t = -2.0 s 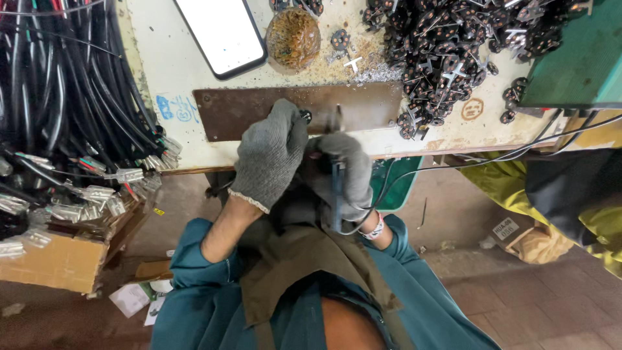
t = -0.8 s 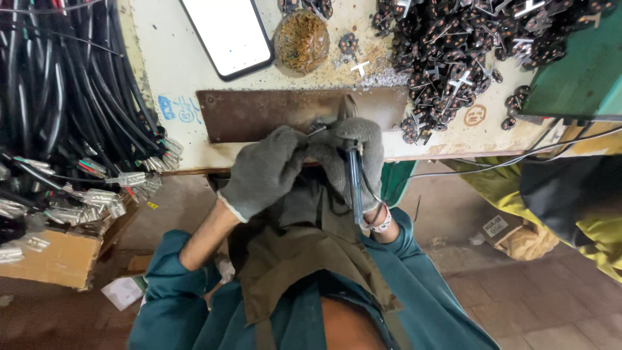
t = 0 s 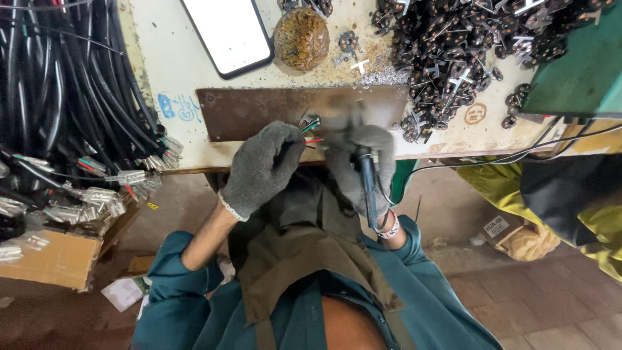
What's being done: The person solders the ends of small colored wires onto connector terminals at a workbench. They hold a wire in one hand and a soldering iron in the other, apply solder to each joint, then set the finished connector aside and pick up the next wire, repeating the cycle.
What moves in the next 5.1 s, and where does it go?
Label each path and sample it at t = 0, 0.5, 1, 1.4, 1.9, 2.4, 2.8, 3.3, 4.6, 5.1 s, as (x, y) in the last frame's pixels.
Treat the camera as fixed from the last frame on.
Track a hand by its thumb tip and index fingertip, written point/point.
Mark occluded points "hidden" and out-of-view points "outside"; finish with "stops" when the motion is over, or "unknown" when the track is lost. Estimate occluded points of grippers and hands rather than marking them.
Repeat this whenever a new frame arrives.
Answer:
blue-handled soldering iron: (366, 170) (362, 158) (386, 164) (378, 157) (347, 160) (347, 160) (349, 158) (363, 180) (355, 179) (349, 180)
black cable with red and green wires: (292, 144) (294, 141) (262, 130) (231, 83) (292, 150) (289, 146) (280, 147) (270, 152) stops
round black connector with metal tab: (311, 123) (313, 120) (275, 97) outside (311, 130) stops
left hand: (301, 146)/(297, 137) (303, 146)/(301, 142) (285, 124)/(276, 117) (282, 23)/(270, 4) (299, 158)/(298, 150) (309, 145)/(307, 134) (304, 134)/(303, 123) (306, 132)/(300, 123) (309, 140)/(305, 130) (309, 139)/(304, 130)
right hand: (342, 169)/(357, 145) (320, 156)/(328, 133) (338, 141)/(351, 129) (343, 135)/(358, 126) (315, 141)/(336, 132) (315, 150)/(337, 129) (312, 143)/(321, 122) (336, 163)/(348, 144) (337, 159)/(338, 154) (327, 163)/(329, 155)

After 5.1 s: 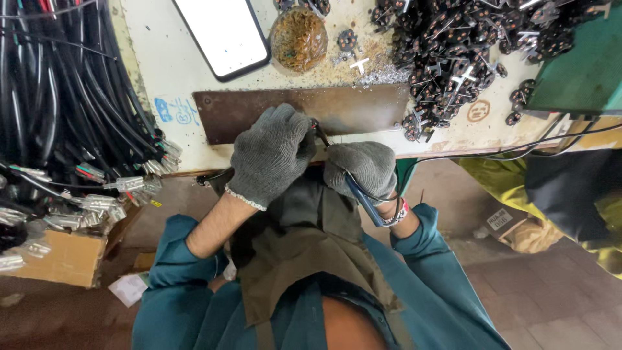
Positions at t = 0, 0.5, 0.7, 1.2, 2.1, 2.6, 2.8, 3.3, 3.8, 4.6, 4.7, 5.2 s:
blue-handled soldering iron: (350, 179) (389, 149) (402, 197) (389, 113) (355, 180) (391, 193) (397, 132) (348, 157) (320, 176) (369, 151) (354, 151) (355, 155)
black cable with red and green wires: (267, 156) (267, 155) (269, 155) (268, 154) (270, 155) (270, 156) (270, 155) (255, 157) (255, 156) (267, 159) (268, 158) (255, 152)
round black connector with metal tab: (313, 125) (312, 125) (312, 123) (314, 124) (315, 124) (314, 124) (314, 125) (297, 122) (297, 123) (312, 130) (309, 131) (298, 136)
round black connector with metal tab: hidden hidden hidden hidden (363, 65) (363, 65) (363, 65) (342, 90) (322, 114) (324, 108) stops
left hand: (309, 138)/(303, 129) (309, 137)/(306, 128) (310, 128)/(302, 128) (311, 137)/(305, 130) (314, 138)/(305, 126) (310, 134)/(306, 126) (314, 136)/(308, 129) (292, 132)/(285, 132) (293, 125)/(285, 128) (312, 145)/(301, 137) (312, 152)/(303, 134) (268, 154)/(254, 137)
right hand: (327, 162)/(329, 155) (347, 157)/(356, 142) (364, 162)/(374, 148) (359, 63)/(382, 58) (336, 160)/(337, 139) (367, 153)/(369, 131) (369, 109)/(384, 96) (318, 132)/(339, 120) (318, 153)/(307, 134) (343, 139)/(356, 128) (333, 127)/(349, 116) (323, 127)/(349, 120)

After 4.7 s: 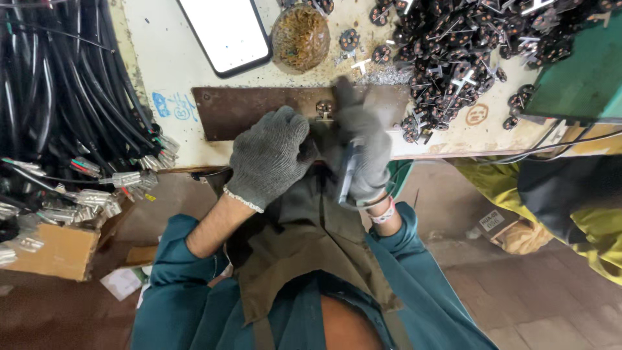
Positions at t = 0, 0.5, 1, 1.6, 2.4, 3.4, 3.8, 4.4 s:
blue-handled soldering iron: (353, 151) (353, 155) (389, 151) (392, 169) (378, 171) (359, 174) (356, 171) (354, 175)
black cable with red and green wires: (266, 156) (253, 149) (46, 173) stops
black cable with red and green wires: hidden hidden hidden (117, 279) (301, 169) (289, 162) (288, 158) (285, 158)
left hand: (311, 150)/(302, 132) (266, 151)/(252, 135) (408, 175)/(416, 133) (72, 277)/(65, 242) (274, 188)/(280, 184) (294, 166)/(293, 155) (295, 162)/(294, 152) (291, 161)/(291, 153)
right hand: (332, 127)/(349, 116) (322, 126)/(348, 120) (362, 117)/(385, 106) (369, 129)/(378, 119) (365, 138)/(337, 150) (306, 161)/(313, 151) stops

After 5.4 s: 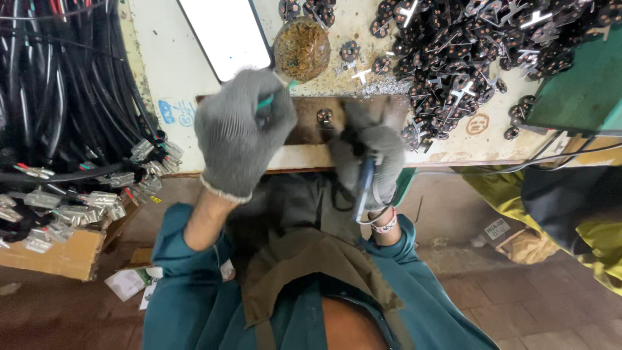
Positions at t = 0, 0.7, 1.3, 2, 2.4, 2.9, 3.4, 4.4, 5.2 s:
blue-handled soldering iron: (368, 165) (346, 165) (353, 180) (349, 180) (359, 172) (350, 181) (408, 188) (334, 180) (370, 167)
black cable with red and green wires: (248, 122) (264, 154) (263, 154) (262, 158) (261, 158) (261, 159) (256, 159) (259, 158) (282, 152)
round black connector with metal tab: (325, 116) (325, 116) (325, 116) (325, 116) (325, 116) (325, 116) (299, 128) (302, 137) (301, 127)
left hand: (285, 100)/(277, 96) (293, 133)/(290, 127) (297, 139)/(296, 126) (308, 133)/(300, 129) (308, 132)/(303, 125) (307, 137)/(302, 124) (301, 139)/(301, 127) (303, 130)/(293, 125) (298, 155)/(295, 148)
right hand: (332, 141)/(352, 121) (313, 152)/(333, 126) (333, 168)/(335, 155) (326, 164)/(330, 153) (334, 152)/(338, 153) (329, 161)/(332, 156) (397, 173)/(406, 159) (302, 163)/(319, 149) (323, 168)/(349, 139)

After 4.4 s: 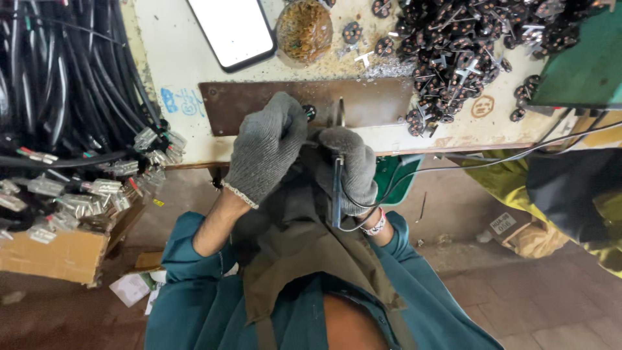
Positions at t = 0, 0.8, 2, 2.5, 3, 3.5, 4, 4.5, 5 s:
blue-handled soldering iron: (338, 170) (374, 155) (375, 154) (381, 153) (350, 153) (352, 151) (354, 150) (360, 171) (353, 174)
black cable with red and green wires: (262, 148) (285, 142) (293, 141) (239, 85) (288, 142) (293, 146) (277, 145) stops
round black connector with metal tab: (308, 113) (309, 108) (319, 108) outside (313, 121) (324, 120) (321, 115) stops
left hand: (306, 118)/(296, 113) (302, 144)/(298, 137) (314, 140)/(315, 136) (285, 22)/(273, 20) (304, 145)/(300, 138) (318, 143)/(316, 134) (310, 125)/(307, 115) stops
right hand: (306, 154)/(323, 139) (327, 159)/(352, 128) (326, 149)/(344, 127) (348, 135)/(378, 121) (315, 135)/(336, 123) (321, 136)/(339, 115) (320, 137)/(332, 117) (337, 154)/(340, 148) (334, 160)/(335, 151)

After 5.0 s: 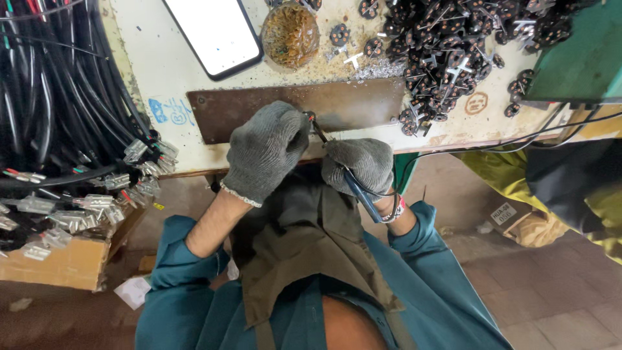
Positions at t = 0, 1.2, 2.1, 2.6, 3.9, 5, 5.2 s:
blue-handled soldering iron: (348, 175) (348, 174) (351, 174) (355, 177) (364, 149) (372, 153) (367, 146)
black cable with red and green wires: (267, 149) (266, 148) (268, 150) (267, 151) (246, 154) (259, 156) (258, 157)
round black connector with metal tab: (309, 117) (311, 117) (310, 119) (313, 121) (287, 118) (307, 126) (307, 127)
left hand: (305, 130)/(300, 121) (306, 132)/(299, 128) (306, 131)/(299, 125) (307, 132)/(299, 124) (282, 125)/(278, 126) (304, 131)/(293, 132) (304, 139)/(296, 133)
right hand: (329, 162)/(329, 152) (329, 153)/(333, 150) (328, 157)/(334, 151) (336, 154)/(337, 151) (347, 119)/(353, 104) (346, 136)/(349, 128) (347, 134)/(350, 124)

